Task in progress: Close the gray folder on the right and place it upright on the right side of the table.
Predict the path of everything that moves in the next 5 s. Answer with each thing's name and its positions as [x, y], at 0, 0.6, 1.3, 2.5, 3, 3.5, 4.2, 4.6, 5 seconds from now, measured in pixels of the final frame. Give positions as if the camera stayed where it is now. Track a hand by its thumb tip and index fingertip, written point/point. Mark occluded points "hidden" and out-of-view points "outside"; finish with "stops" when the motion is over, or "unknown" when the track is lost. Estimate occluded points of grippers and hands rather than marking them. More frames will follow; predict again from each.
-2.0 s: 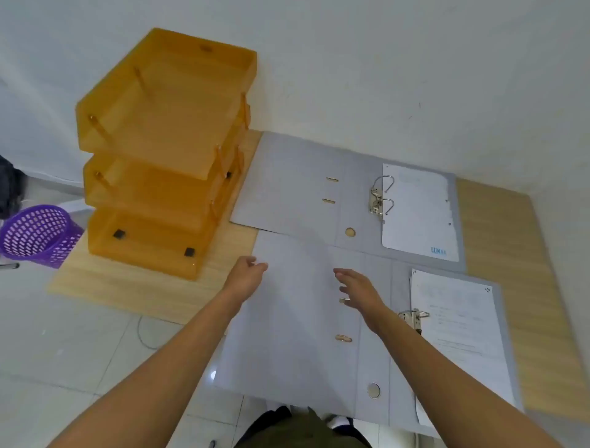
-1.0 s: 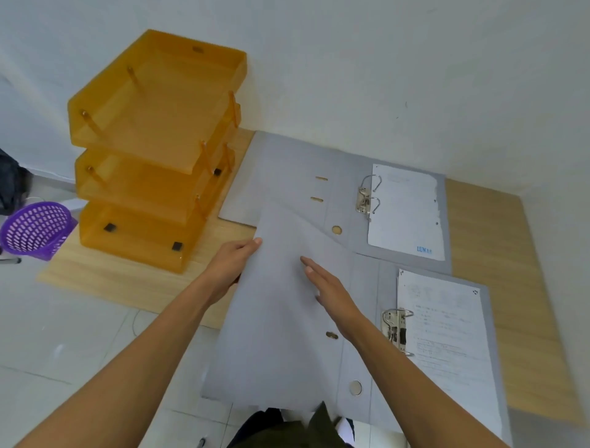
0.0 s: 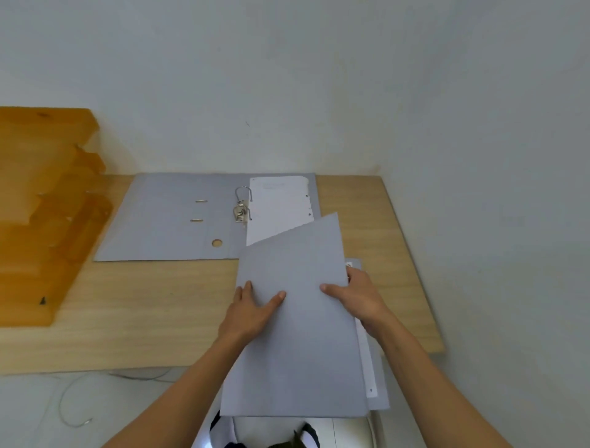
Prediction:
gray lever arch folder: [300, 328] [311, 331] [322, 337] [375, 220] [391, 195] [395, 180] [387, 180] [419, 185] [419, 185]
left hand: [283, 290]/[248, 280] [298, 332]/[254, 310] [276, 293]/[294, 315] [382, 250]/[364, 192] [398, 221]/[388, 175] [416, 200]/[399, 156] [409, 202]/[396, 166] [396, 196]/[394, 171] [303, 208]/[303, 196]
right hand: [321, 289]/[322, 276] [331, 335]/[355, 299] [322, 305]/[330, 292] [382, 240]/[393, 219] [422, 198]/[425, 186] [437, 185]/[435, 179] [437, 193]/[443, 180] [416, 197]/[418, 185] [332, 205]/[331, 197]

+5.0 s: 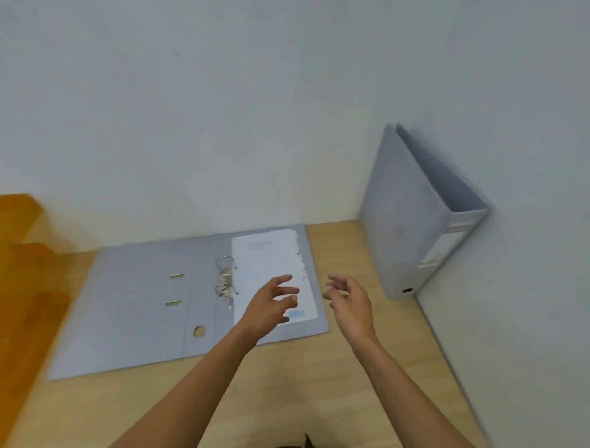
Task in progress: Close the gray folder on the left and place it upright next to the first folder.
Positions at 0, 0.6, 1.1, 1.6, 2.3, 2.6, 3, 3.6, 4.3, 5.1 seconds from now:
gray lever arch folder: [195, 296] [195, 296] [216, 292] [223, 286] [263, 269] [279, 273] [291, 289] [295, 292] [309, 253] [365, 246]
left hand: [295, 296]/[293, 276] [110, 341]/[106, 330] [90, 354]/[64, 338] [101, 287]/[123, 289] [240, 274]/[235, 256] [246, 310]/[232, 294] [267, 326]/[242, 308] [248, 299]/[253, 313] [324, 270]/[324, 267] [385, 314]/[361, 261]
right hand: [329, 288]/[326, 277] [194, 322]/[193, 313] [167, 329]/[173, 318] [144, 303]/[153, 290] [241, 263]/[240, 246] [316, 292]/[310, 268] [320, 323]/[333, 275] [304, 316]/[311, 295] [328, 257]/[327, 241] [394, 296]/[400, 260]

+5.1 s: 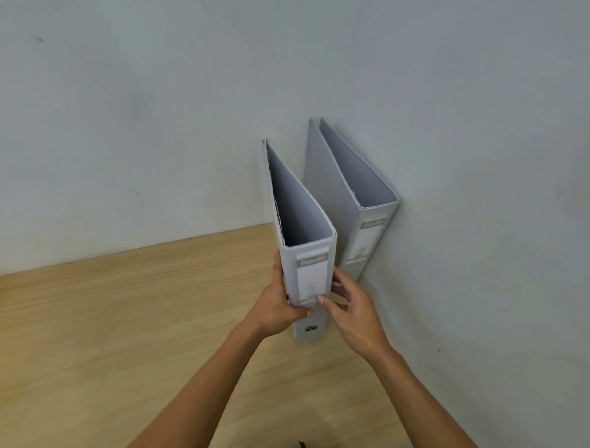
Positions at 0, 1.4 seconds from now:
gray lever arch folder: [302, 245] [319, 217]
left hand: [312, 316]/[291, 262] [314, 280]/[297, 235]
right hand: [319, 297]/[323, 260] [335, 261]/[339, 267]

